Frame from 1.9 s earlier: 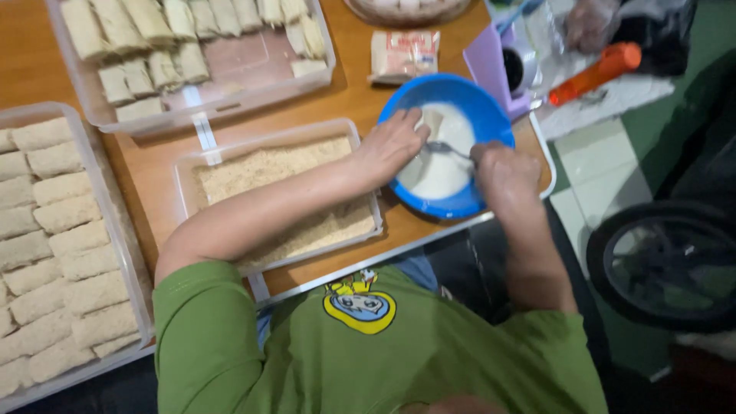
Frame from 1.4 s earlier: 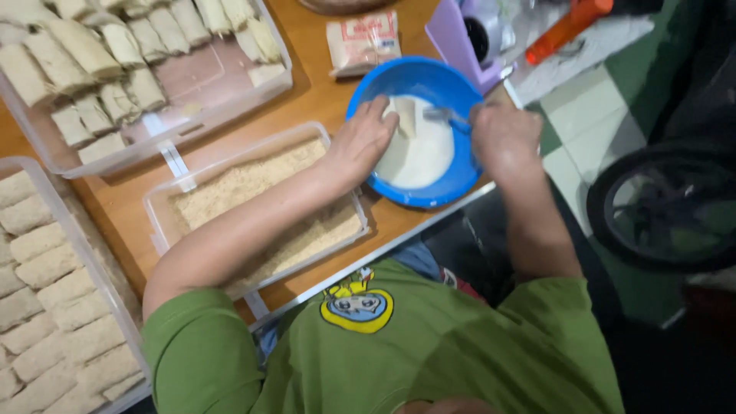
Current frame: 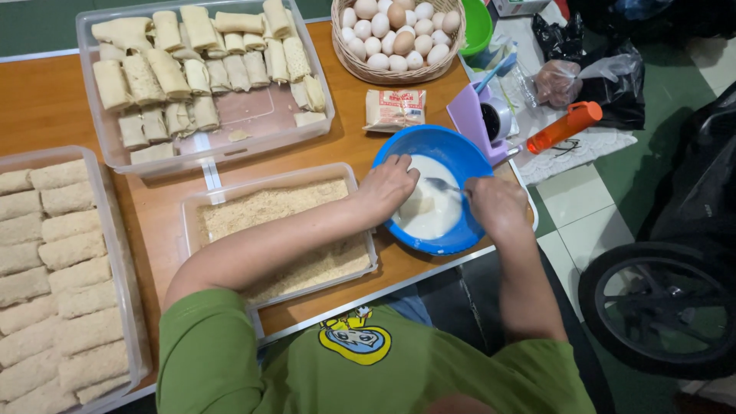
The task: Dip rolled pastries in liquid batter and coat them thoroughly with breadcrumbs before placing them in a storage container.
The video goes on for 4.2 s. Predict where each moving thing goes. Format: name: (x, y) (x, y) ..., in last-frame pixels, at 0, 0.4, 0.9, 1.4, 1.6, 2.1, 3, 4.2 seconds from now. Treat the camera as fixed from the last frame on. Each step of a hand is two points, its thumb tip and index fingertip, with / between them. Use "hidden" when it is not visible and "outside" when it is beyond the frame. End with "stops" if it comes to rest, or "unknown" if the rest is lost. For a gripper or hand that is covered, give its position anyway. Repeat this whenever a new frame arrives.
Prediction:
metal fork: (453, 189) (438, 204) (432, 214) (454, 184) (467, 187) (444, 207) (434, 216) (438, 217)
rolled pastry: (415, 204) (413, 208) (410, 213) (434, 209) (434, 209) (413, 211) (404, 217) (406, 220)
left hand: (402, 185)/(406, 179) (402, 184)/(405, 178) (401, 182)/(423, 149) (399, 181)/(422, 149) (400, 182)/(422, 150) (396, 182)/(421, 149) (398, 186)/(418, 160) (396, 185)/(418, 158)
right hand: (468, 192)/(471, 194) (453, 207)/(454, 207) (458, 220)/(461, 222) (482, 201)/(479, 201) (491, 194)/(488, 194) (469, 210)/(472, 213) (445, 219)/(446, 217) (453, 219)/(453, 219)

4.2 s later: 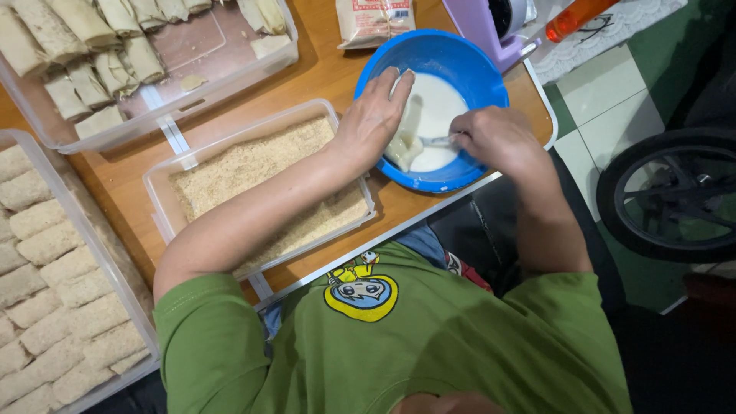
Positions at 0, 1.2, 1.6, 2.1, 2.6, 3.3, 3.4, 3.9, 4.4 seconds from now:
metal fork: (439, 141) (437, 147) (442, 150) (442, 151) (443, 145) (471, 112) (470, 109) (437, 127) hidden
rolled pastry: (403, 149) (401, 149) (405, 152) (405, 150) (408, 146) (416, 108) (418, 104) (429, 93) (432, 104)
left hand: (386, 109)/(407, 71) (386, 108)/(395, 92) (391, 137)/(405, 131) (398, 135)/(405, 132) (401, 144)/(413, 126) (405, 122)/(411, 98) (410, 119)/(411, 95) (434, 100)/(428, 93) (441, 108)/(435, 99)
right hand: (456, 142)/(457, 141) (451, 144)/(451, 142) (458, 147)/(459, 144) (460, 147)/(458, 141) (466, 140)/(465, 134) (495, 114)/(500, 109) (489, 115)/(499, 114) (453, 129)/(453, 122) (440, 136)/(439, 87)

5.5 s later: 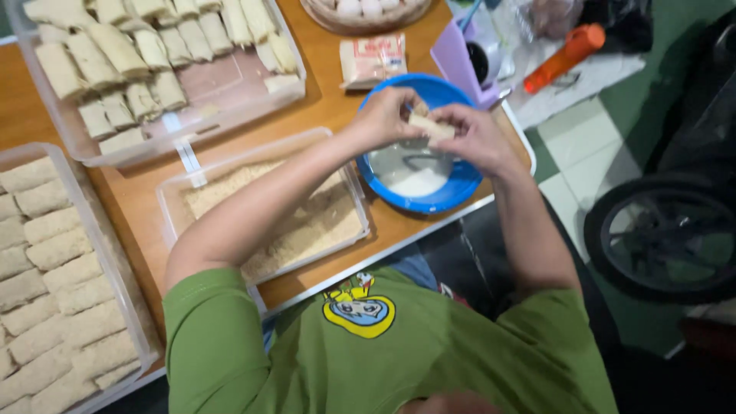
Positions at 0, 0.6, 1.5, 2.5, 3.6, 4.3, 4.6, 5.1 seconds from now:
rolled pastry: (430, 128) (434, 132) (430, 121) (430, 122) (435, 111) (443, 114) (444, 117) (436, 112)
left hand: (423, 134)/(420, 112) (426, 146)/(418, 122) (433, 123)/(421, 116) (428, 135)/(424, 115) (433, 117)/(436, 104) (442, 112)/(436, 122) (439, 123)/(431, 107) (428, 112)/(421, 101)
right hand: (435, 145)/(431, 120) (436, 146)/(433, 126) (440, 119)/(434, 113) (441, 137)/(435, 114) (441, 135)/(441, 98) (440, 126)/(438, 106) (440, 131)/(436, 113) (436, 115)/(430, 103)

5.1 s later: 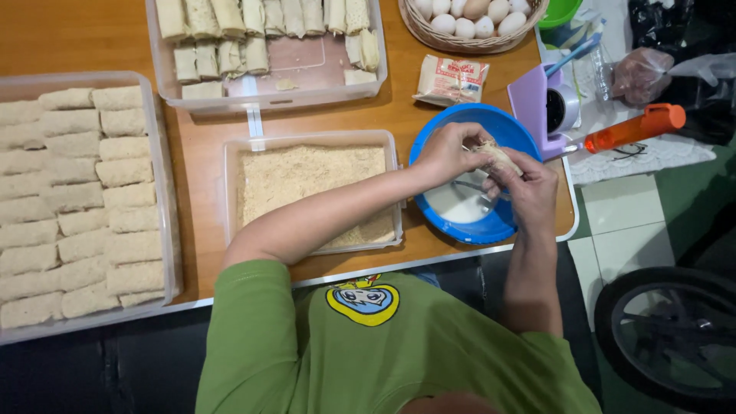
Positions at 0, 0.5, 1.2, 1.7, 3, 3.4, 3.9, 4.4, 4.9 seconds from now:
rolled pastry: (498, 160) (493, 162) (417, 154) (320, 201) (317, 199) (324, 198) (332, 196) (329, 199) (326, 202)
left hand: (491, 158)/(487, 145) (491, 157)/(486, 148) (408, 152)/(412, 143) (309, 196)/(304, 187) (294, 212)/(292, 192) (303, 211)/(302, 185) (321, 238)/(305, 186) (319, 235)/(299, 183) (314, 240)/(296, 183)
right hand: (497, 163)/(495, 150) (501, 159)/(498, 149) (424, 156)/(421, 145) (323, 198)/(321, 190) (335, 204)/(323, 189) (327, 205)/(306, 192) (358, 228)/(346, 199) (321, 208)/(316, 203) (336, 217)/(330, 211)

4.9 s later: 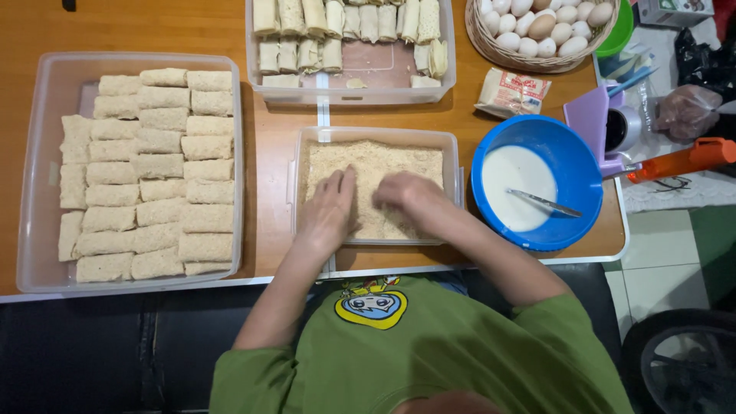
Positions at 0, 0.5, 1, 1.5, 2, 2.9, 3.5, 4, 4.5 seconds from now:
left hand: (357, 224)/(350, 167) (328, 203)/(333, 187) (349, 178)/(361, 153) (354, 199)/(359, 172) (350, 220)/(339, 175) (351, 208)/(356, 177) (359, 205)/(335, 164) (358, 170)/(341, 147) (357, 196)/(356, 164)
right hand: (384, 203)/(379, 197) (410, 224)/(403, 220) (382, 194)/(376, 172) (378, 217)/(370, 172) (403, 203)/(399, 170) (382, 206)/(369, 178) (393, 192)/(388, 168) (366, 169)/(372, 146) (370, 192)/(360, 183)

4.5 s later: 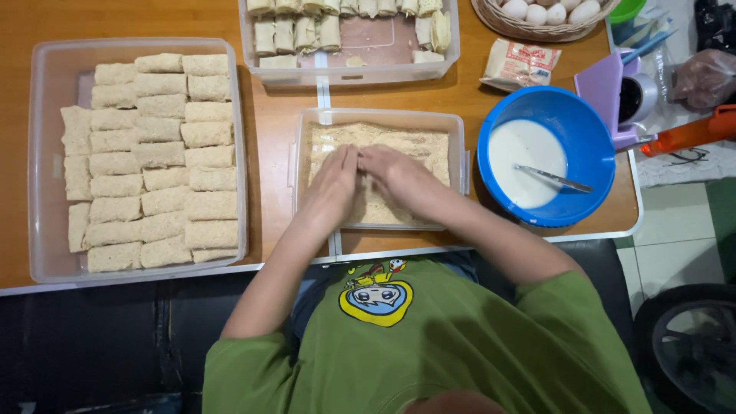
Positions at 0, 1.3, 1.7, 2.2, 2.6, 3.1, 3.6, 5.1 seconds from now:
left hand: (356, 183)/(354, 150) (329, 189)/(328, 176) (337, 173)/(344, 152) (344, 190)/(347, 151) (357, 192)/(349, 167) (346, 210)/(340, 166) (350, 178)/(351, 164) (362, 174)/(362, 147)
right hand: (369, 179)/(359, 170) (407, 199)/(405, 186) (376, 184)/(364, 160) (377, 198)/(360, 153) (380, 191)/(369, 157) (413, 207)/(418, 190) (389, 189)/(380, 172) (385, 176)/(378, 153)

